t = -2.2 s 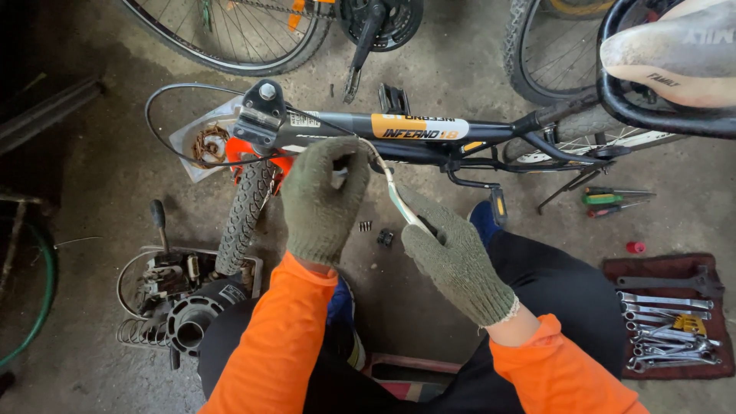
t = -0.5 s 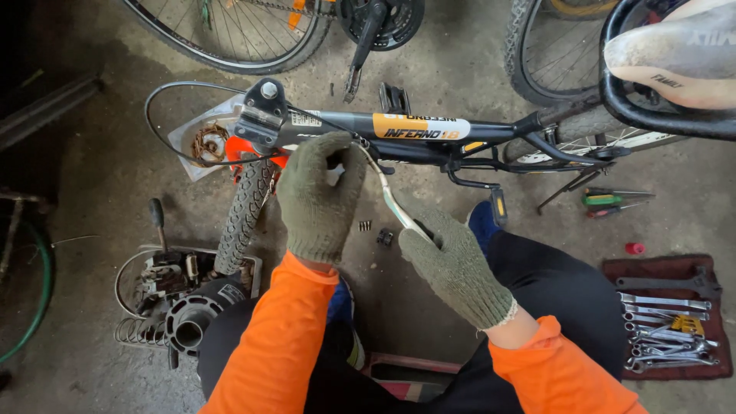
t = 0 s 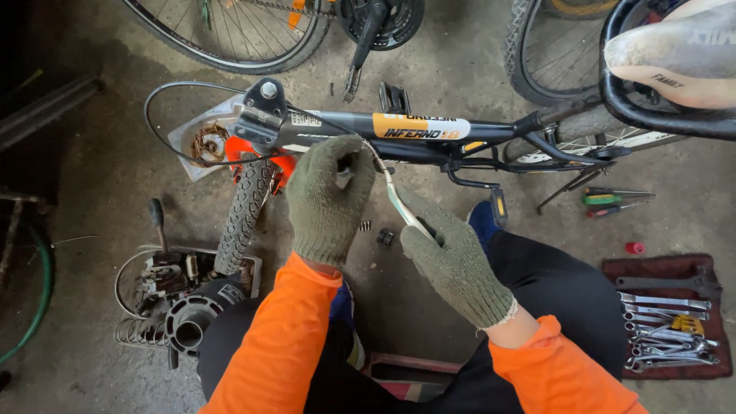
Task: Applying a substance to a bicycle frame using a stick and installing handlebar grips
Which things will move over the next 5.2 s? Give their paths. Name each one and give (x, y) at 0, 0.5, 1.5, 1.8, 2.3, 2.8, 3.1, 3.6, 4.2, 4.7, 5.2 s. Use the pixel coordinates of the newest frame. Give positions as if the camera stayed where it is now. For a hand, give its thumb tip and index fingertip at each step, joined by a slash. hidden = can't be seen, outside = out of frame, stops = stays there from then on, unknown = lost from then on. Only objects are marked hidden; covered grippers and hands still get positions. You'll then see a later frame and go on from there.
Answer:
left hand: (370, 153)/(360, 146) (374, 155)/(365, 148) (357, 157)/(346, 142) (376, 155)/(366, 147) (380, 155)/(372, 146) (374, 154)/(360, 150) (377, 150)/(363, 145) (362, 146)/(354, 137) (369, 140)/(367, 139) (374, 141)/(374, 148) (356, 138)/(367, 143)
right hand: (401, 227)/(400, 203) (401, 225)/(403, 212) (400, 231)/(402, 211) (408, 225)/(408, 200) (413, 236)/(403, 192) (402, 227)/(406, 217) (402, 229)/(408, 207) (385, 229)/(407, 209) (412, 235)/(404, 189) (397, 230)/(399, 201) (399, 227)/(400, 200)

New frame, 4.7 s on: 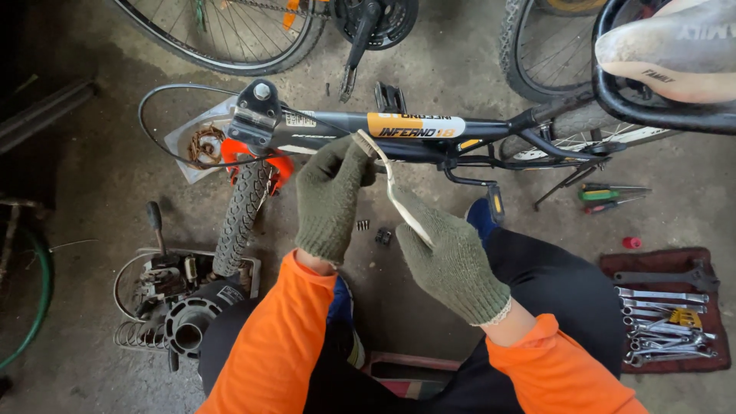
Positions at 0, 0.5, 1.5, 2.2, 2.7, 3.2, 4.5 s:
white toothbrush: (391, 190) (392, 186) (420, 194) (411, 245) (411, 226) (408, 220) (397, 235)
left hand: (368, 139)/(369, 146) (351, 136)/(361, 142) (397, 160)/(402, 162) (381, 197)/(384, 200) (374, 160)/(381, 162) (386, 163)/(388, 173) (369, 165)/(373, 183)
right hand: (394, 228)/(395, 199) (395, 225)/(396, 198) (406, 228)/(416, 222) (409, 286)/(416, 270) (421, 274)/(413, 225) (415, 262)/(410, 222) (385, 274)/(394, 265)

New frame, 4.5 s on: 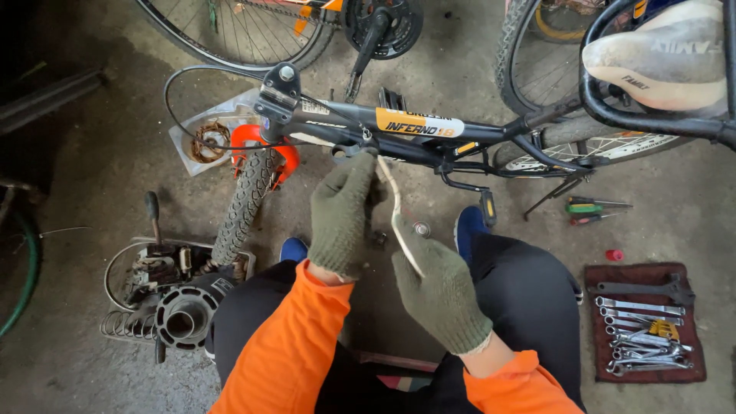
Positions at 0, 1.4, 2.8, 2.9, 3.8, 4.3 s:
left hand: (372, 152)/(375, 169) (380, 167)/(383, 193) (391, 172)/(391, 186) (375, 162)/(376, 180) (365, 169)/(376, 167) (367, 170)/(379, 169)
right hand: (383, 252)/(392, 244) (388, 239)/(395, 218) (409, 240)/(417, 204) (396, 252)/(397, 215) (401, 261)/(398, 218) (403, 262)/(399, 217)

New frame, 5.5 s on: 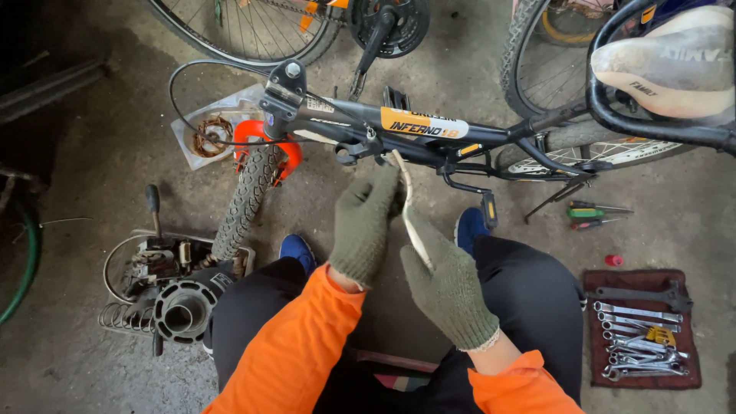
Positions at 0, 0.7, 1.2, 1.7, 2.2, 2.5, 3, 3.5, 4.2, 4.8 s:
white toothbrush: (407, 208) (401, 215) (403, 211) (421, 195) (416, 197) (395, 205) (381, 213) (378, 214) (375, 217) (374, 222)
small metal nut: hidden hidden hidden (390, 160) (343, 134) (310, 116) (249, 82) hidden hidden hidden
left hand: (391, 170)/(391, 188) (378, 159)/(383, 171) (377, 172)/(395, 172) (389, 165)/(387, 159) (360, 152)/(362, 135) (276, 110)/(271, 89) (248, 98)/(239, 75) (258, 102)/(247, 77) (233, 103)/(221, 50) (259, 102)/(234, 42)
right hand: (412, 255)/(412, 212) (409, 260)/(403, 219) (409, 260)/(406, 218) (418, 231)/(418, 208) (412, 226)/(421, 217) (406, 249)/(397, 210) (396, 253)/(388, 218) (394, 254)/(384, 219) (392, 261)/(381, 224) (389, 265)/(378, 227)

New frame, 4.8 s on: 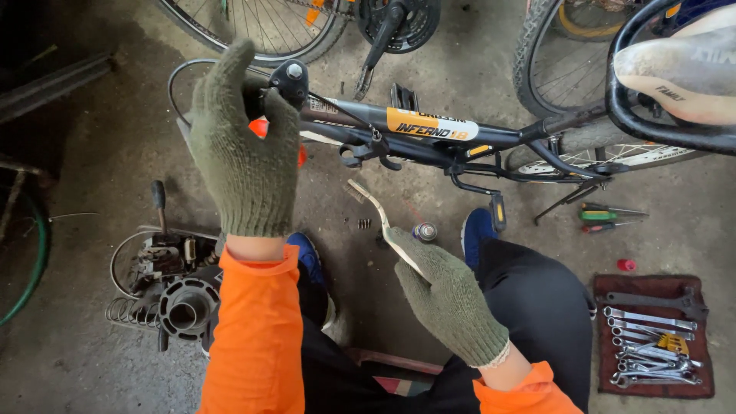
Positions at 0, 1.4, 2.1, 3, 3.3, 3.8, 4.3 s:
left hand: (270, 103)/(245, 42) (289, 103)/(273, 64) (293, 104)/(281, 70) (288, 95)/(231, 42) (284, 96)/(237, 50) (274, 84)/(241, 46) (276, 85)/(250, 54)

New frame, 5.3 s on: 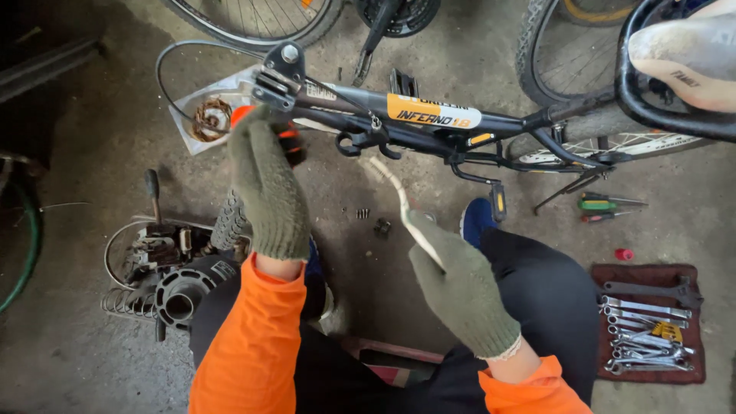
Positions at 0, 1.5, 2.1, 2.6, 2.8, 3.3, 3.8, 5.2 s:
white toothbrush: (405, 210) (426, 198) (416, 219) (421, 204) (427, 181) (416, 185) (425, 162) (409, 186)
left hand: (262, 130)/(271, 107) (342, 229)/(339, 221) (356, 204)/(349, 222) (357, 205)/(348, 218) (353, 201)/(343, 213) (356, 179)/(352, 187) (330, 124)/(339, 138) (365, 143)/(381, 120)
right hand: (420, 255)/(414, 216) (442, 228)/(435, 205) (433, 248)/(422, 222) (435, 235)/(427, 204) (441, 216)/(432, 181) (427, 223)/(420, 191) (435, 222)/(431, 164) (419, 249)/(416, 196)

